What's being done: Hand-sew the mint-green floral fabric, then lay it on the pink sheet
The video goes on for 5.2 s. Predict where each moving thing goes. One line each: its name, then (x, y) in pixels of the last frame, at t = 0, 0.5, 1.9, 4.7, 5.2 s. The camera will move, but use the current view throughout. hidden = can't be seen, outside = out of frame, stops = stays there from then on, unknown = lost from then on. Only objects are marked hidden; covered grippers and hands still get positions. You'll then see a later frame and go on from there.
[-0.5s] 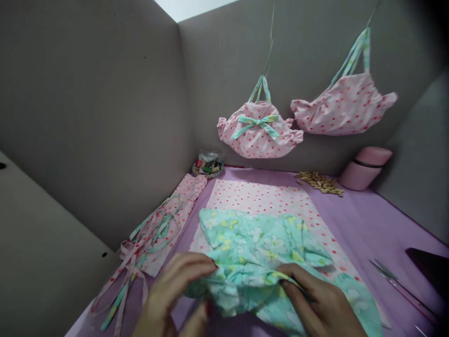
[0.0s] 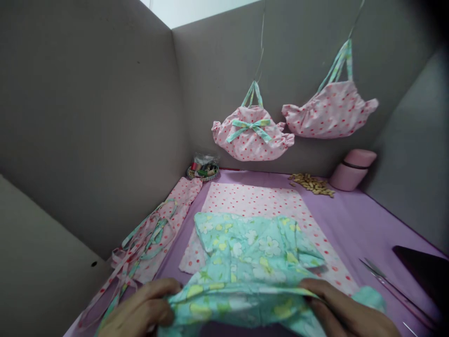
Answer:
mint-green floral fabric: (259, 276) (257, 283) (244, 241) hidden (241, 234)

